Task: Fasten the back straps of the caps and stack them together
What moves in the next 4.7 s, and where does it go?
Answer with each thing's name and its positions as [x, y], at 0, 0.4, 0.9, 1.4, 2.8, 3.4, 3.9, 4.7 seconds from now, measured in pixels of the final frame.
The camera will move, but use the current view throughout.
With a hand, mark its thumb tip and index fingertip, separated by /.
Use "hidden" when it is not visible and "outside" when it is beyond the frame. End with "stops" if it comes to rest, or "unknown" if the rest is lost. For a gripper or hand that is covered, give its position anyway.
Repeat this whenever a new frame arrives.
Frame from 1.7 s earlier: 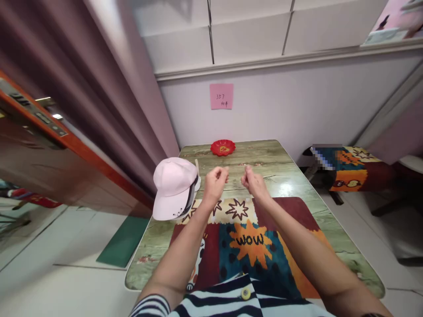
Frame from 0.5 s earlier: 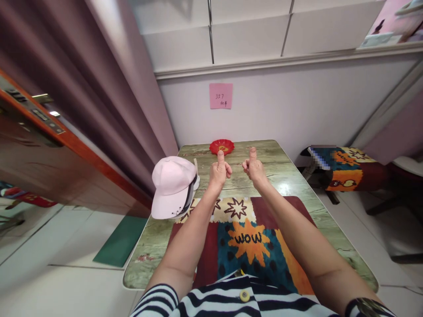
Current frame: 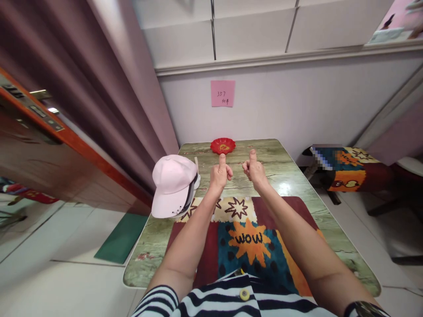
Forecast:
pink baseball cap: [173, 182] [173, 182] [173, 182] [173, 182] [173, 180] [190, 163] [243, 169] [240, 177]
left hand: [222, 154]/[232, 175] [237, 210]/[237, 205] [235, 209]/[236, 204] [168, 220]/[163, 226] [157, 206]/[158, 207] [189, 194]/[183, 188] [233, 190]/[236, 183] [229, 192]/[231, 184]
right hand: [252, 152]/[244, 171] [243, 190]/[244, 194] [242, 195]/[243, 198] [243, 194]/[243, 198] [243, 194]/[243, 198] [241, 195]/[242, 197] [252, 186]/[251, 182] [249, 188]/[246, 185]

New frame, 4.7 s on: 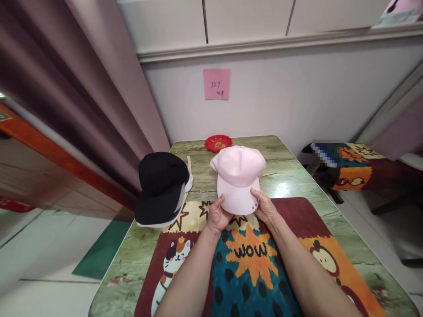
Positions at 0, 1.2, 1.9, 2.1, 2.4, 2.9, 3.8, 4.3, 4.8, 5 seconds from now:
pink baseball cap: [238, 177] [244, 183] [229, 179] [232, 179] [230, 180] [232, 181] [234, 181] [236, 181] [232, 182] [232, 183]
left hand: [226, 194]/[229, 186] [216, 186]/[219, 180] [218, 188]/[220, 181] [224, 191]/[214, 182] [229, 200]/[225, 179] [226, 196]/[224, 185] [227, 180]/[230, 178] [225, 172]/[224, 172] stops

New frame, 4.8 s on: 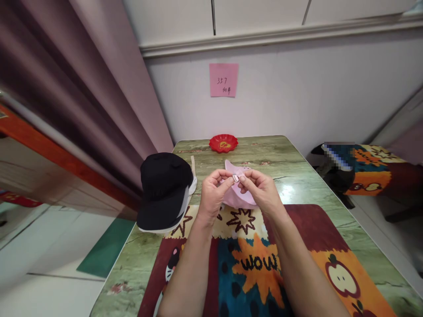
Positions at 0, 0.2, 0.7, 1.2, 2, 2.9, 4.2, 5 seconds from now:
left hand: [236, 179]/[233, 177] [237, 178]/[235, 178] [244, 183]/[244, 175] [238, 179]/[237, 172] [242, 180]/[241, 173] [242, 184]/[243, 175] [241, 185]/[242, 177] [242, 184]/[237, 184]
right hand: [238, 177]/[239, 181] [238, 178]/[239, 184] [243, 175]/[245, 184] [249, 169]/[243, 177] [245, 172]/[248, 182] [243, 177]/[245, 186] [241, 178]/[242, 187] [243, 174]/[246, 188]

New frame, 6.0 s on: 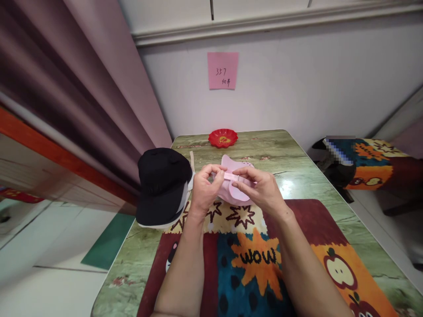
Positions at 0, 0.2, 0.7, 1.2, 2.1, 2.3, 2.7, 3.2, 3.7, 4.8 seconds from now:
left hand: [223, 172]/[222, 179] [222, 172]/[221, 177] [230, 176]/[227, 181] [232, 176]/[229, 180] [237, 183]/[232, 174] [240, 182]/[233, 175] [241, 182]/[237, 175] [241, 183]/[237, 175] [241, 182]/[239, 175] [241, 182]/[243, 176]
right hand: [234, 183]/[233, 175] [234, 184]/[233, 176] [245, 182]/[241, 180] [244, 174]/[240, 174] [238, 180]/[235, 182] [239, 176]/[237, 181] [243, 171]/[243, 179] [242, 170]/[246, 176] [242, 171]/[247, 177] [242, 176]/[248, 180]

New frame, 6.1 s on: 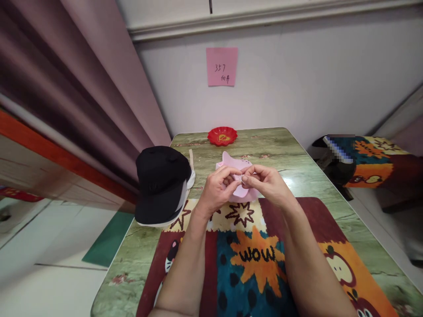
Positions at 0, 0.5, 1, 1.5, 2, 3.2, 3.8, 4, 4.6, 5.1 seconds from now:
left hand: [242, 182]/[243, 178] [241, 181]/[242, 176] [243, 180]/[246, 175] [243, 179]/[244, 175] [240, 177]/[238, 172] [235, 173]/[233, 178] [237, 174]/[232, 179] [236, 173]/[233, 178] [229, 172]/[223, 175] [235, 172]/[230, 176]
right hand: [241, 178]/[246, 181] [242, 177]/[245, 177] [244, 175]/[247, 179] [242, 173]/[244, 177] [236, 181]/[238, 167] [238, 176]/[239, 170] [235, 178]/[234, 168] [235, 175]/[234, 170] [236, 176]/[235, 171] [235, 175]/[231, 169]

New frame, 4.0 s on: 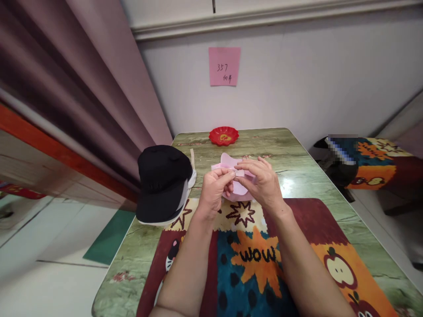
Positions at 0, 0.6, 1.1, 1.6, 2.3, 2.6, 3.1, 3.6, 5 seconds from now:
pink baseball cap: [237, 178] [238, 178] [238, 178] [237, 179] [237, 178] [237, 179] [237, 179] [237, 179] [247, 188]
left hand: [238, 173]/[235, 177] [230, 172]/[224, 175] [237, 172]/[232, 176] [233, 174]/[230, 179] [234, 175]/[233, 177] [230, 175]/[230, 180] [238, 180]/[236, 181] [236, 178]/[236, 186] [211, 160]/[216, 158]
right hand: [236, 175]/[235, 169] [238, 176]/[237, 171] [237, 175]/[232, 168] [236, 177]/[232, 171] [237, 180]/[232, 164] [244, 174]/[243, 180] [246, 173]/[246, 181] [234, 181]/[233, 176] [269, 163]/[269, 162]

